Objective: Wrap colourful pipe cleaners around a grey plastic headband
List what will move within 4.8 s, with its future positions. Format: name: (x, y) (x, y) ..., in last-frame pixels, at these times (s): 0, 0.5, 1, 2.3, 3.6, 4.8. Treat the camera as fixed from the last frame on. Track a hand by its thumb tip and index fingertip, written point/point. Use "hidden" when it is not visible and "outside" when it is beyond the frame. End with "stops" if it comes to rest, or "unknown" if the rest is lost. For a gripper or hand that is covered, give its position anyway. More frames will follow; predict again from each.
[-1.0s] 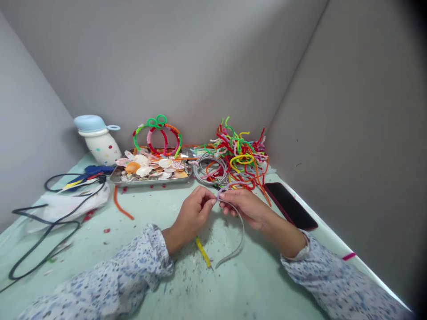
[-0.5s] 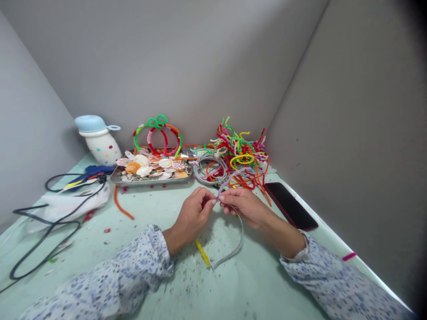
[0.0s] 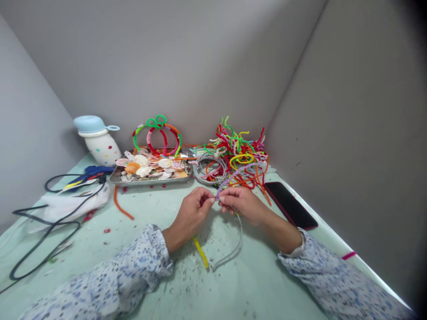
grey headband with yellow and green wrapping: (238, 215) (238, 219) (239, 223) (237, 234) (237, 219) (242, 238)
purple pipe cleaner: (238, 172) (243, 178) (246, 186) (243, 235) (243, 239) (247, 241)
left hand: (212, 199)/(213, 202) (212, 200)/(213, 203) (213, 202)/(213, 205) (211, 207)/(215, 210) (217, 207)/(218, 207) (215, 205)/(214, 203)
right hand: (219, 200)/(217, 200) (219, 203)/(216, 203) (222, 205)/(217, 206) (220, 208)/(214, 209) (221, 206)/(223, 208) (220, 206)/(219, 209)

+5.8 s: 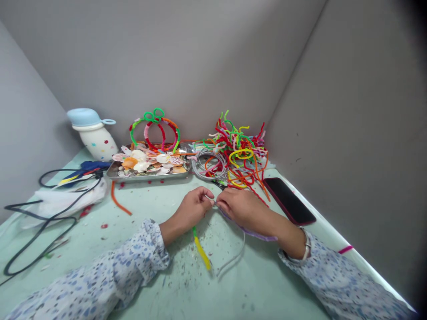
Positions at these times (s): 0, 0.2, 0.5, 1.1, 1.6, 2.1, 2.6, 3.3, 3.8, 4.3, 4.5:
grey headband with yellow and green wrapping: (244, 233) (244, 228) (243, 226) (244, 233) (237, 202) (239, 203) (237, 203) (233, 207) (235, 202) (236, 204) (236, 205)
purple pipe cleaner: (245, 230) (248, 233) (246, 234) (246, 233) (241, 213) (234, 217) (218, 197) (218, 204) (218, 188) (224, 185) (229, 180)
left hand: (216, 203)/(214, 199) (216, 203)/(215, 200) (216, 203)/(214, 200) (216, 204)/(215, 201) (215, 195)/(216, 195) (215, 195)/(214, 196) (215, 198)/(215, 199) (217, 204)/(215, 204) (212, 192)/(212, 192) (215, 195)/(216, 196) (215, 196)/(216, 198)
right hand: (220, 203)/(219, 206) (222, 203)/(219, 207) (221, 204)/(219, 208) (221, 204)/(220, 207) (222, 196)/(217, 199) (214, 200)/(215, 200) (218, 200)/(217, 200) (223, 204)/(217, 206) (223, 186)/(225, 198) (218, 191)/(219, 197) (217, 191)/(219, 196)

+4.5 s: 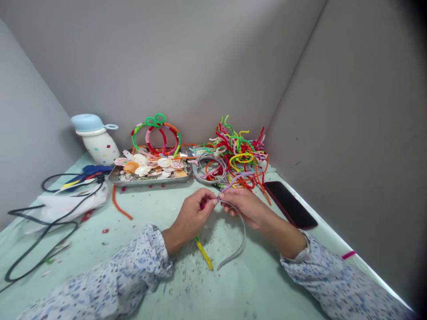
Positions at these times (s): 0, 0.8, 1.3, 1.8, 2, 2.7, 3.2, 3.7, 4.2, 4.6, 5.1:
grey headband with yellow and green wrapping: (238, 211) (242, 226) (239, 221) (240, 227) (241, 229) (241, 229) (238, 226) (240, 228) stops
purple pipe cleaner: (230, 185) (235, 178) (242, 184) (239, 180) (239, 179) (246, 194) (242, 191) (241, 187) (241, 188) (244, 219) (232, 240)
left hand: (216, 201)/(217, 203) (216, 200)/(218, 204) (214, 199)/(216, 204) (214, 199)/(216, 204) (214, 199)/(216, 204) (214, 201)/(216, 206) (213, 200)/(216, 203) (213, 200)/(218, 203) (213, 201)/(216, 204) (212, 202)/(215, 206) (213, 204)/(214, 211)
right hand: (218, 196)/(220, 201) (218, 195)/(222, 203) (218, 200)/(216, 201) (218, 199)/(217, 202) (218, 199)/(216, 202) (220, 202)/(216, 202) (219, 202)/(215, 201) (219, 202)/(215, 201) (220, 203)/(216, 201) (220, 203)/(217, 205) (223, 208)/(215, 209)

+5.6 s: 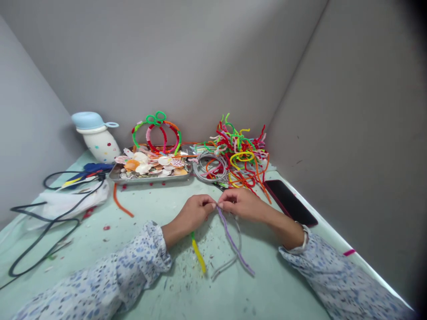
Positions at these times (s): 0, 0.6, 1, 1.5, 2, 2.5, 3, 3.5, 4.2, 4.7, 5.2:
grey headband with yellow and green wrapping: (238, 223) (238, 223) (238, 224) (244, 232) (246, 233) (250, 237) (250, 230) (249, 235) (242, 207) stops
purple pipe cleaner: (232, 243) (233, 245) (233, 249) (232, 242) (230, 239) (236, 233) (234, 230) (220, 210) (219, 201) stops

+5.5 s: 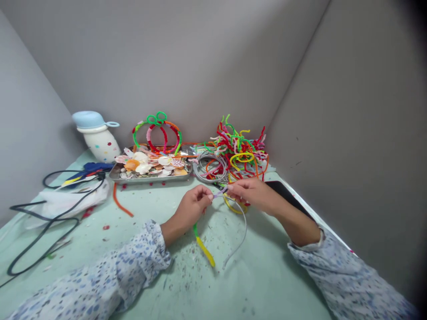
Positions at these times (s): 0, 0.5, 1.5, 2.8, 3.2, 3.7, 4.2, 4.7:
grey headband with yellow and green wrapping: (239, 205) (238, 208) (241, 214) (243, 232) (239, 227) (236, 216) (236, 219) (243, 237)
purple pipe cleaner: (221, 192) (221, 190) (238, 182) (229, 234) (228, 235) (229, 238) (229, 244) (230, 236)
left hand: (215, 197)/(212, 199) (214, 198)/(214, 201) (213, 197)/(212, 201) (214, 204)/(215, 211) (214, 205)/(215, 210) (219, 202)/(217, 205) (218, 204)/(216, 208) (216, 205)/(214, 209)
right hand: (228, 188)/(230, 198) (219, 194)/(222, 202) (220, 200)/(217, 199) (222, 207)/(219, 211) (223, 206)/(217, 209) (221, 203)/(225, 205) (219, 206)/(223, 212) (221, 204)/(221, 207)

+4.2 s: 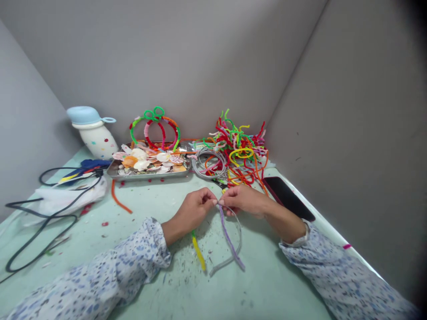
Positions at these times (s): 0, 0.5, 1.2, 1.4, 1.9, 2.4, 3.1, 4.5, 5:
grey headband with yellow and green wrapping: (236, 215) (242, 232) (245, 232) (244, 227) (241, 210) (239, 202) stops
purple pipe cleaner: (228, 240) (230, 231) (233, 229) (230, 230) (232, 211) (219, 195) (219, 197) (221, 188) (228, 174)
left hand: (217, 201)/(215, 204) (216, 202)/(213, 205) (217, 203)/(215, 205) (217, 202)/(215, 205) (217, 197)/(213, 200) (216, 193)/(214, 195) (220, 197)/(217, 201) (213, 191)/(213, 194) (215, 192)/(215, 194)
right hand: (219, 203)/(223, 209) (221, 201)/(221, 204) (221, 202)/(222, 203) (222, 204)/(223, 206) (225, 192)/(222, 195) (220, 201)/(217, 196) (224, 197)/(220, 198) (220, 190)/(219, 196) (220, 190)/(220, 193)

